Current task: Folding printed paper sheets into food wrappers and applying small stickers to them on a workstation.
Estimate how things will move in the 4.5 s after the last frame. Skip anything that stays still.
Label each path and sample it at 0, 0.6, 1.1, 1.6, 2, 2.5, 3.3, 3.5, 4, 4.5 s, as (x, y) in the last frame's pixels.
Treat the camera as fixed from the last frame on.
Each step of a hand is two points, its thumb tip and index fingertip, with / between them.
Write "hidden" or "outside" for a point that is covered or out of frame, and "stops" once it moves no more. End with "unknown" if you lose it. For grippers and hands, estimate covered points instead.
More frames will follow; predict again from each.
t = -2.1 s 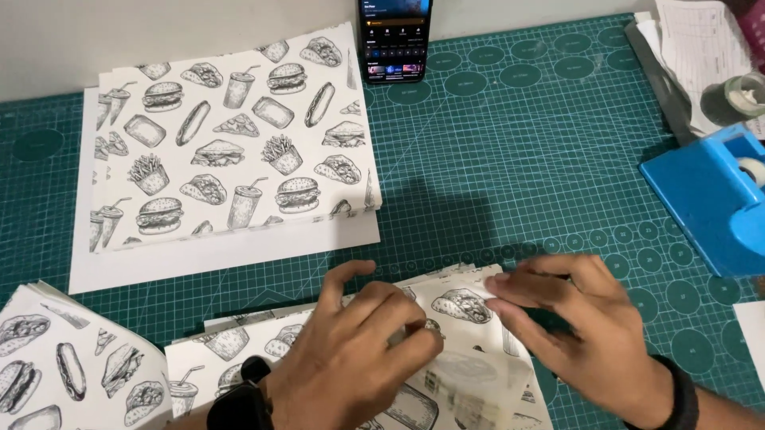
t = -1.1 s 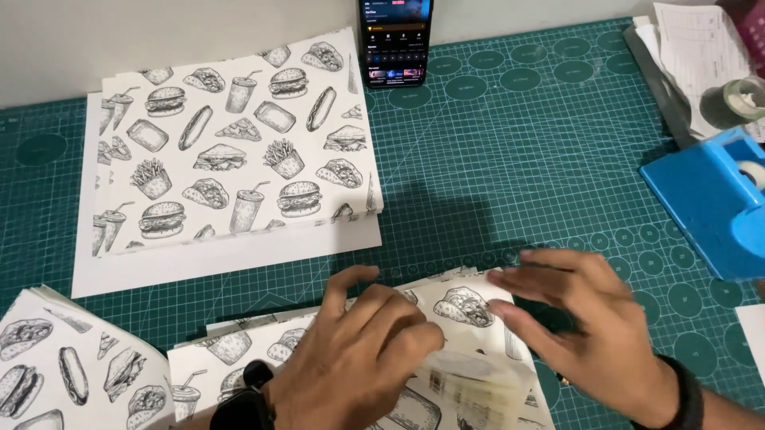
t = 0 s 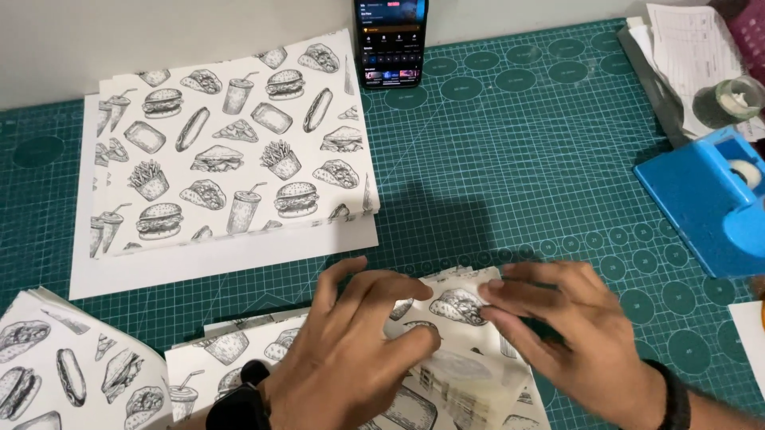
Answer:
left hand: (376, 340)/(408, 346) (402, 329)/(419, 351) (386, 333)/(427, 340) (412, 330)/(418, 342) (402, 328)/(420, 350) (404, 326)/(419, 349) (407, 340)/(423, 346) (397, 345)/(428, 350) (417, 353)/(427, 341) (414, 355)/(430, 341)
right hand: (485, 323)/(494, 290) (491, 319)/(493, 284) (516, 320)/(514, 282) (506, 342)/(518, 312) (494, 316)/(495, 286) (495, 312)/(501, 275) (495, 334)/(499, 308) (510, 311)/(506, 282) (518, 323)/(510, 309) (516, 331)/(523, 313)

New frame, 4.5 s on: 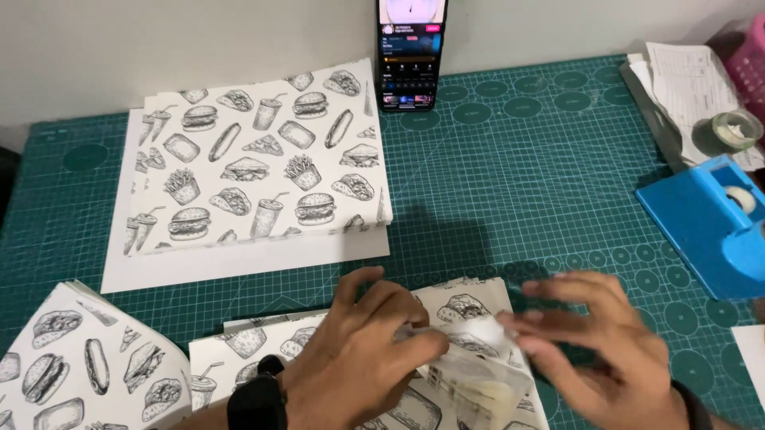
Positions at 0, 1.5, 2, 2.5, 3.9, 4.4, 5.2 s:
batch of food-print paper sheets: (91, 365) (91, 365) (91, 365) (91, 365) hidden hidden (360, 370)
batch of food-print paper sheets: (371, 382) (379, 383) (374, 407) (400, 381) (384, 416) outside (536, 391)
left hand: (421, 360)/(437, 346) (421, 352)/(433, 346) (422, 366)/(435, 383) outside unknown
right hand: (519, 338)/(525, 321) (525, 368)/(515, 342) (524, 408)/(500, 327) (517, 354)/(505, 336) (498, 371)/(462, 343) (496, 378)/(463, 362) (500, 366)/(455, 345)

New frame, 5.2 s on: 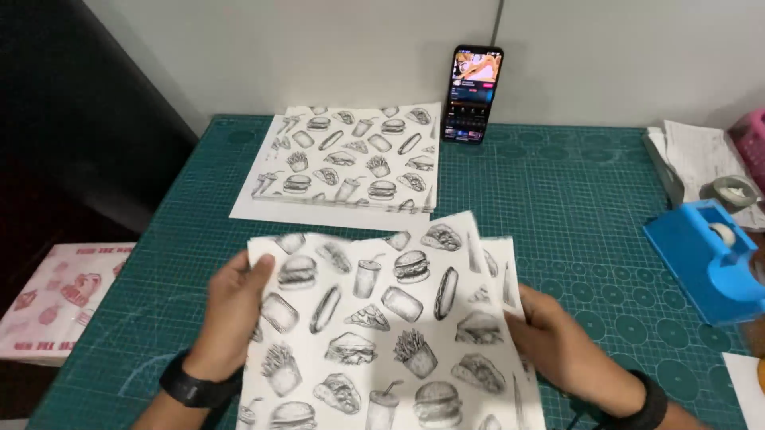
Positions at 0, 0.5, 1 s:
batch of food-print paper sheets: (382, 334) (393, 344) (401, 344)
batch of food-print paper sheets: (516, 328) (519, 287) hidden
left hand: (266, 256)/(274, 250) (283, 259)/(280, 280) (290, 257)/(269, 287)
right hand: (494, 311)/(463, 297) (497, 311)/(465, 288) (525, 276)/(474, 277)

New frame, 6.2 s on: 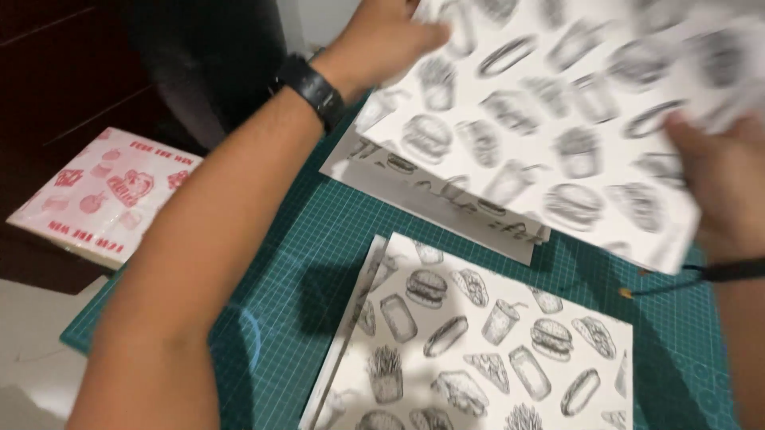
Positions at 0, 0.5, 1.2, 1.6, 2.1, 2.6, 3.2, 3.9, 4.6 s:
batch of food-print paper sheets: (550, 107) (472, 145) (470, 153) (469, 151) (471, 152) (469, 152) (466, 152) stops
left hand: (444, 31)/outside (406, 102)/(400, 96) (379, 153)/(375, 112) (384, 173)/(384, 146) (380, 173)/(376, 127) (371, 167)/(362, 141) (374, 168)/(364, 135) (398, 174)/(394, 168) (400, 171)/(395, 166)
right hand: (668, 114)/(681, 91) (542, 142)/(542, 129) (537, 147)/(538, 136) (538, 140)/(535, 138) (547, 157)/(542, 140) (549, 158)/(551, 151) (545, 158)/(549, 144) (549, 153)/(551, 136) (496, 232)/(494, 201)

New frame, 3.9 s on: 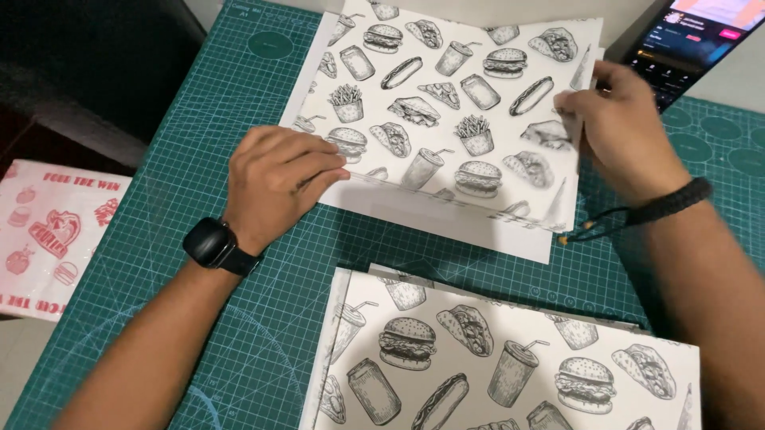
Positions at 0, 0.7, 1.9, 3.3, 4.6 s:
thick stack of food-print paper sheets: (502, 370) (502, 370) (502, 370) (502, 370) (485, 380)
left hand: (349, 172)/(341, 166) (351, 167)/(342, 163) (350, 164)/(347, 159) (341, 161)/(344, 146) (612, 369)/(610, 380)
right hand: (560, 97)/(562, 67) (494, 223)/(487, 181) (499, 221)/(492, 174) (563, 166)/(558, 125) outside/(747, 393)

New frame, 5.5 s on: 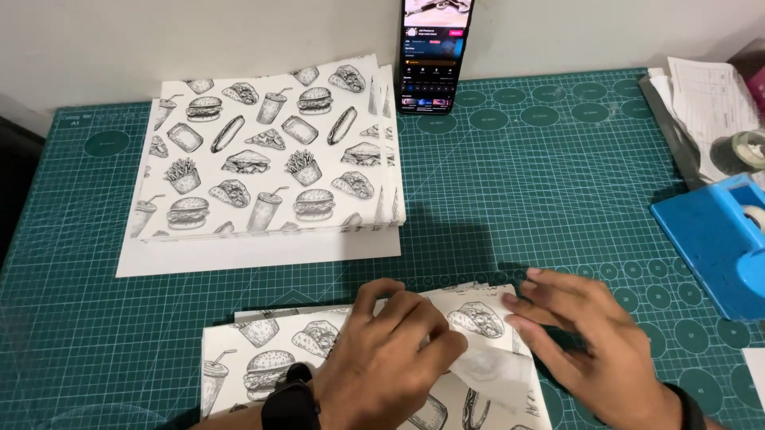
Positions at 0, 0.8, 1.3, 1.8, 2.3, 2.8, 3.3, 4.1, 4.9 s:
left hand: (437, 331)/(453, 339) (441, 345)/(456, 340) (440, 348)/(449, 340) (441, 343)/(454, 340) (444, 349)/(459, 339) (436, 346)/(455, 346) stops
right hand: (514, 329)/(523, 291) (521, 350)/(550, 330) (509, 343)/(529, 324) (510, 333)/(524, 311) (507, 340)/(520, 315) (509, 324)/(516, 304) (510, 328)/(514, 306) (536, 327)/(533, 306) (507, 327)/(521, 292)

